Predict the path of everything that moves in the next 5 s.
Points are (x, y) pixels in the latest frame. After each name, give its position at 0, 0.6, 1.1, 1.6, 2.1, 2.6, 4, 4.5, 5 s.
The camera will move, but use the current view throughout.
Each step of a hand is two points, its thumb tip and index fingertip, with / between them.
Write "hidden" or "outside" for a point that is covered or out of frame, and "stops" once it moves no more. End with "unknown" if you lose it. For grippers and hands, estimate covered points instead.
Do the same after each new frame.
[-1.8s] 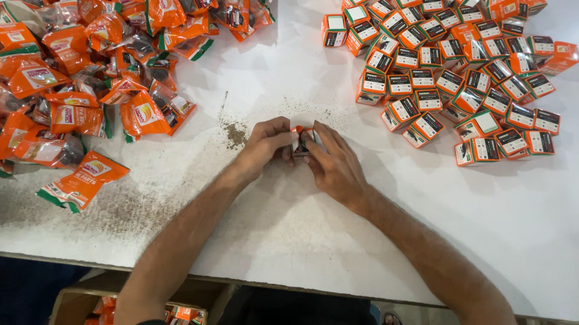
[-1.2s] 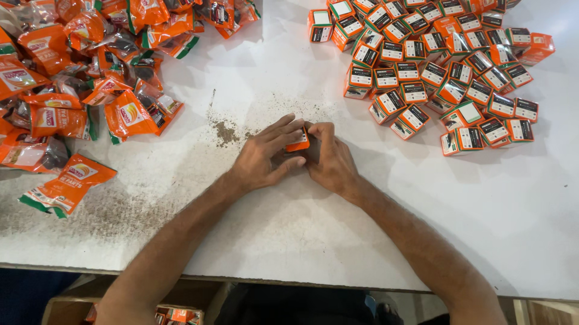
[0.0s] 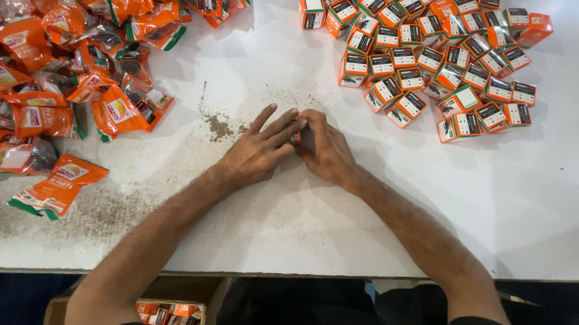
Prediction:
small orange carton: (299, 135) (358, 76) (371, 69) stops
small orange carton: hidden hidden hidden outside (301, 120) (297, 125) (293, 128) (294, 125) (301, 123)
orange plastic pouch: (118, 112) (118, 112) (118, 112) (118, 112) (118, 112) (169, 116) (290, 121) hidden hidden
left hand: (281, 150)/(284, 150) (280, 140)/(283, 121) (256, 70)/(250, 38) outside (213, 124)/(219, 100) (187, 122)/(171, 96) (282, 116)/(290, 116) (283, 110)/(279, 110) (294, 135)/(295, 121)
right hand: (297, 146)/(304, 114) (348, 93)/(356, 59) (292, 138)/(290, 102) (296, 135)/(307, 93) (298, 135)/(303, 105) (293, 141)/(296, 110) (300, 141)/(296, 111) (297, 142)/(296, 113) (301, 138)/(314, 113)

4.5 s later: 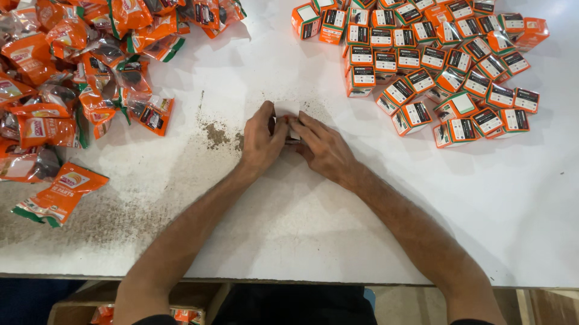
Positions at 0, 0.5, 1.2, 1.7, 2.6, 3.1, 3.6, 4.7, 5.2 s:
small orange carton: (289, 132) (296, 130) (325, 93) (353, 81) stops
small orange carton: hidden hidden hidden hidden outside (130, 10) (122, 40) stops
left hand: (280, 117)/(277, 117) (291, 141)/(291, 128) (289, 141)/(287, 122) (246, 78)/(239, 51) (159, 0)/outside outside outside outside outside
right hand: (295, 148)/(293, 120) (298, 145)/(310, 119) (324, 109)/(328, 77) (301, 131)/(303, 97) (310, 128)/(312, 96) (319, 131)/(324, 99) (329, 142)/(331, 118) (330, 154)/(325, 134) (327, 157)/(322, 137)

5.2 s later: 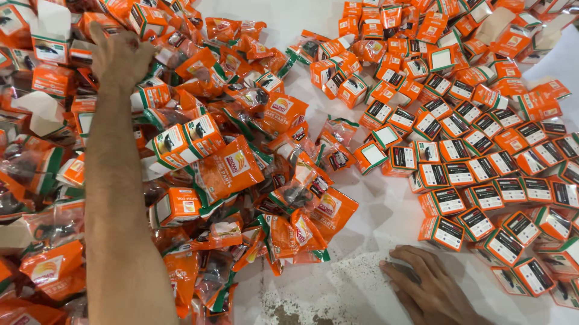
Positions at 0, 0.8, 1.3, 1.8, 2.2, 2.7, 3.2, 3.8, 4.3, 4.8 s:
small orange carton: hidden (211, 103) (328, 151) (385, 307) (385, 301) outside (363, 292) (363, 282) (359, 283) (374, 286)
left hand: (156, 42)/(140, 36) (215, 111)/(203, 88) (311, 167)/(329, 127) (376, 319)/(419, 321) outside/(390, 315) outside (229, 319)/(184, 318) (261, 324)/(227, 313) outside/(307, 320) outside
right hand: (395, 288)/(385, 265) (380, 283)/(373, 262) (374, 269)/(375, 246) (388, 323)/(360, 257) (394, 275)/(359, 267) outside/(375, 311) (352, 320)/(356, 270) (357, 303)/(367, 260) (361, 299)/(374, 269) (363, 302)/(368, 268)

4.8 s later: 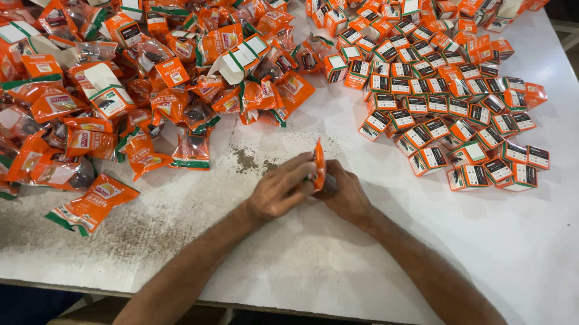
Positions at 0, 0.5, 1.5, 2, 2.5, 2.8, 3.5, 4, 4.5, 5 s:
small orange carton: (324, 181) (321, 180) (308, 169) (306, 175) (306, 170) (308, 174) (312, 176) (352, 126) (347, 122) (347, 122)
small orange carton: (253, 47) (253, 47) (253, 47) (253, 47) (253, 47) (253, 47) (253, 47) (253, 47) (326, 161) (324, 147)
small orange carton: (234, 62) (234, 62) (234, 62) (234, 62) (234, 62) (234, 62) (234, 62) (234, 62) (301, 126) (195, 56)
left hand: (308, 184)/(306, 181) (309, 189)/(316, 178) (305, 163)/(295, 160) (302, 165)/(301, 163) (306, 160)/(304, 152) (307, 186)/(309, 167) (298, 192)/(307, 186) (271, 102)/(261, 74) (309, 144)/(326, 134) (260, 102)/(271, 78)
right hand: (313, 192)/(322, 166) (316, 193)/(320, 160) (310, 189)/(319, 154) (310, 188)/(304, 160) (308, 187)/(309, 164) (312, 187)/(323, 163) (311, 188)/(324, 163) (325, 156)/(352, 127) (311, 171)/(341, 134) (322, 164)/(338, 128)

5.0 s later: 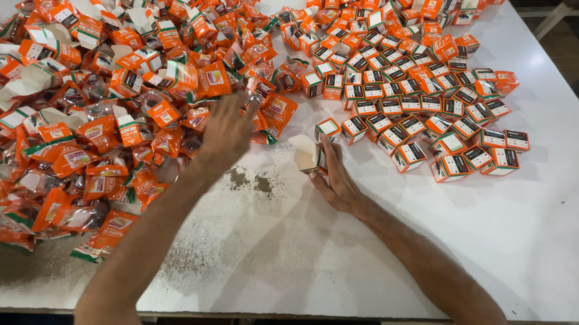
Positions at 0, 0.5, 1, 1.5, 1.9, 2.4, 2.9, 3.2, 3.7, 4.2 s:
small orange carton: (309, 157) (298, 164) (305, 172) (311, 179) (308, 178) (301, 175) (297, 178) (298, 178) (302, 175) (306, 178)
orange plastic pouch: (251, 124) (254, 126) (265, 157) (307, 182) (306, 174) (301, 175) (296, 174) hidden hidden hidden
orange plastic pouch: (278, 112) (291, 124) (284, 130) (275, 138) stops
left hand: (247, 124)/(253, 102) (287, 155)/(283, 133) (268, 168)/(267, 145) (300, 187)/(307, 171) (301, 177)/(301, 170) (295, 166)/(290, 162) (290, 166)/(294, 170) (297, 168)/(296, 159) (303, 184)/(305, 175) (294, 196)/(301, 188)
right hand: (310, 173)/(321, 138) (303, 183)/(313, 142) (304, 190)/(304, 160) (313, 192)/(304, 167) (305, 194)/(305, 163) (306, 194)/(310, 161) (305, 192)/(299, 167) (304, 193)/(302, 170) (307, 189)/(316, 165) (307, 191)/(311, 159)

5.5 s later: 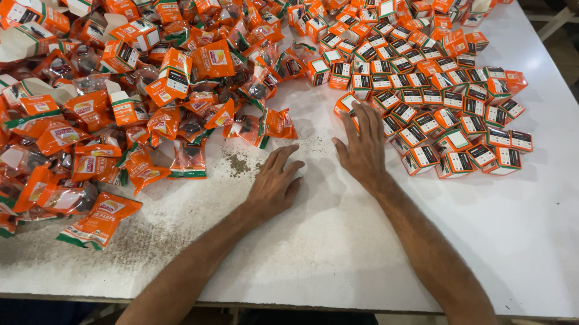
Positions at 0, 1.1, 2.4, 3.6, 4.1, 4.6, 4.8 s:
small orange carton: (175, 73) (175, 73) (311, 156) (313, 162) (309, 160) stops
orange plastic pouch: (279, 125) (279, 125) (283, 124) (312, 156) (307, 156) hidden hidden
left hand: (299, 182)/(302, 166) (251, 120)/(244, 103) (287, 140)/(285, 119) (312, 154)/(300, 140) (304, 158)/(297, 153) (299, 154)/(300, 154) (302, 153)/(304, 147)
right hand: (333, 140)/(343, 112) (326, 149)/(330, 138) (305, 177)/(314, 149) (308, 178)/(314, 146) (313, 180)/(322, 142) (313, 179)/(309, 154) (312, 178)/(312, 158)

